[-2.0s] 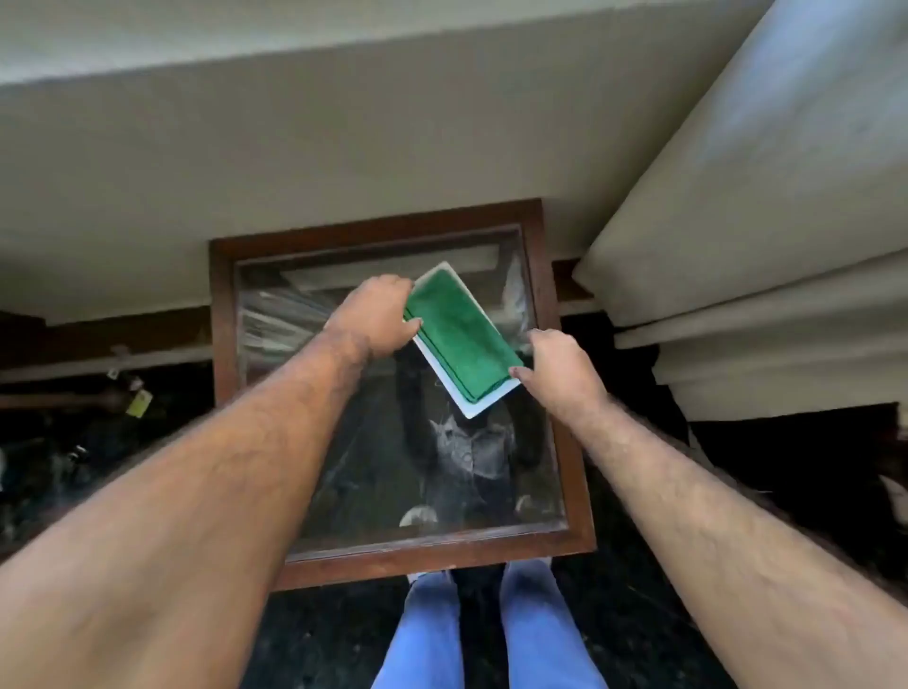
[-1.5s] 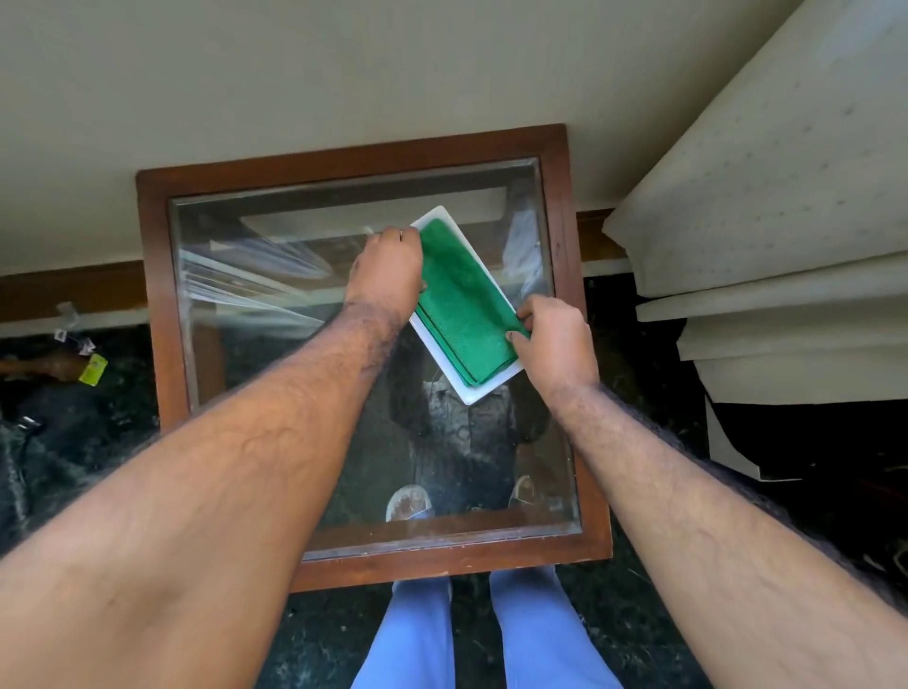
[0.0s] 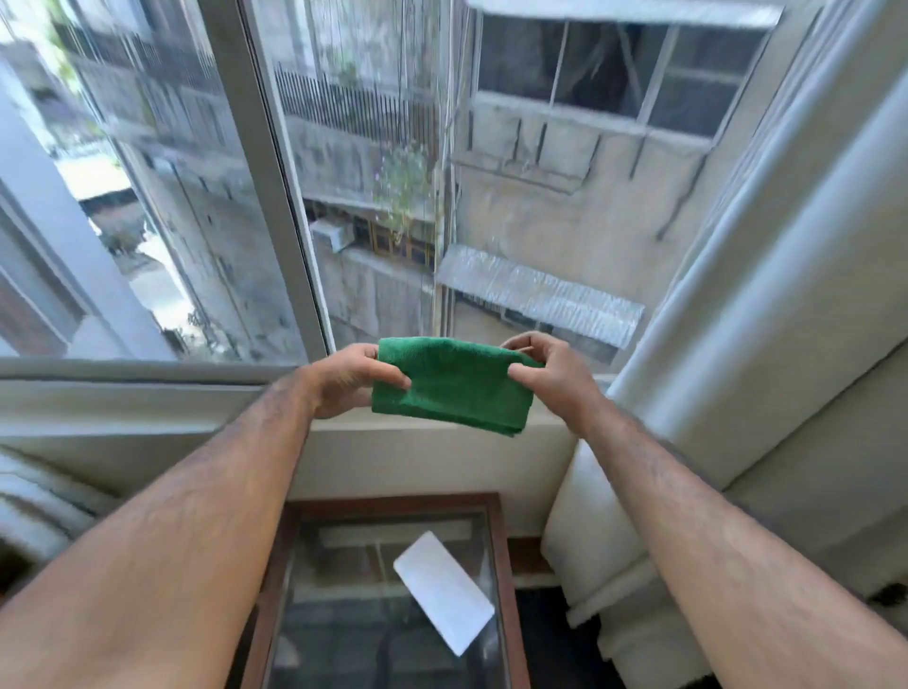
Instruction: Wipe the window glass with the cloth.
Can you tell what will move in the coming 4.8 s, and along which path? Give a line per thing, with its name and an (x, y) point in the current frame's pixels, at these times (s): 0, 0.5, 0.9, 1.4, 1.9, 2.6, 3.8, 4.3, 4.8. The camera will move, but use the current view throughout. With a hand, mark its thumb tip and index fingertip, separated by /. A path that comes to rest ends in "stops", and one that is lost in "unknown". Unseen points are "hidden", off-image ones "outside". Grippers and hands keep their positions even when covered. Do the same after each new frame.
folded green cloth: (454, 384) (395, 103) outside outside outside outside outside outside outside
left hand: (407, 395)/(420, 375) (331, 50)/(318, 20) outside outside outside outside outside outside outside
right hand: (511, 374)/(502, 360) (484, 141)/(486, 129) outside outside outside outside outside outside outside

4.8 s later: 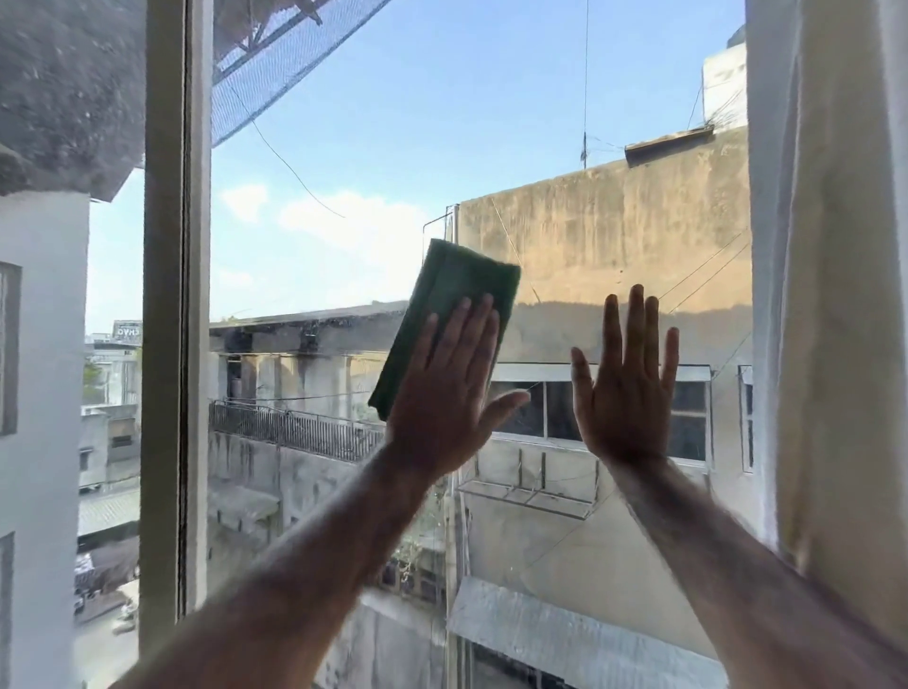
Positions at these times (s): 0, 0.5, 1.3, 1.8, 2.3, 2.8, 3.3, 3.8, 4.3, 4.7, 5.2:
folded green cloth: (445, 337) (426, 310) (446, 289) (461, 304) (344, 427) (362, 417) (455, 463) (478, 422) (261, 385) (303, 385) (406, 391)
left hand: (522, 387)/(481, 313) (498, 352)/(461, 285) (518, 327)/(474, 259) (524, 343)/(486, 277) (407, 450)/(363, 391) (417, 443)/(382, 382) (512, 519)/(491, 437) (530, 491)/(513, 404) (346, 387)/(280, 349) (387, 403)/(322, 350) (420, 390)/(426, 345)

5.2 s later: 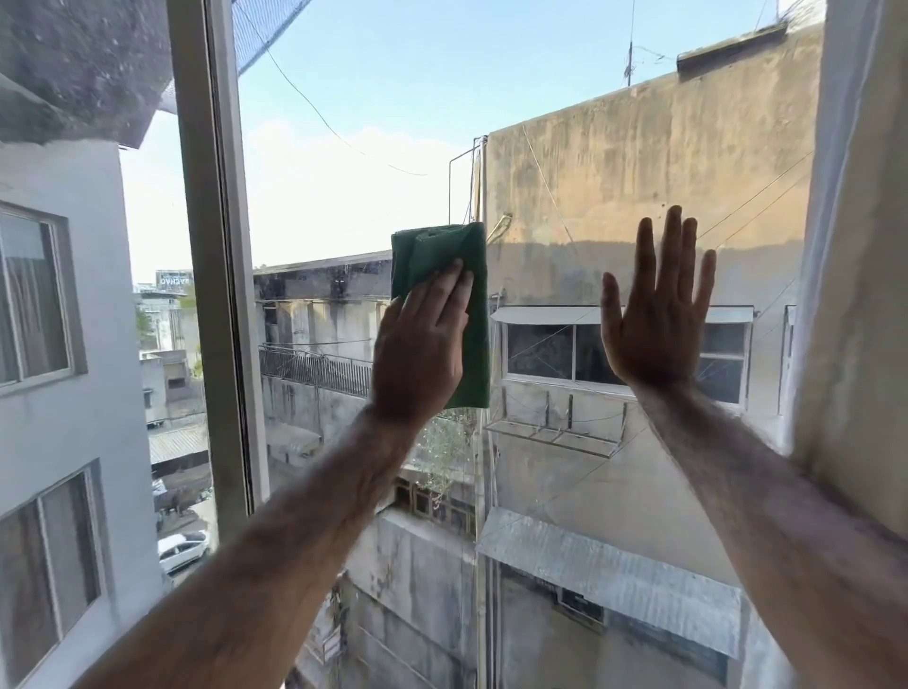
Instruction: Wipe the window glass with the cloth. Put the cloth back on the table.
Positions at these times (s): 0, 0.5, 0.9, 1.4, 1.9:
folded green cloth: (440, 315) (441, 319) (450, 318) (427, 474) outside
left hand: (453, 314)/(458, 270) (435, 272)/(412, 216) (441, 277)/(421, 254) (362, 461)/(363, 453) outside
right hand: (617, 268)/(663, 214) (617, 269)/(661, 217) (482, 331)/(518, 278) (484, 469)/(487, 458) outside

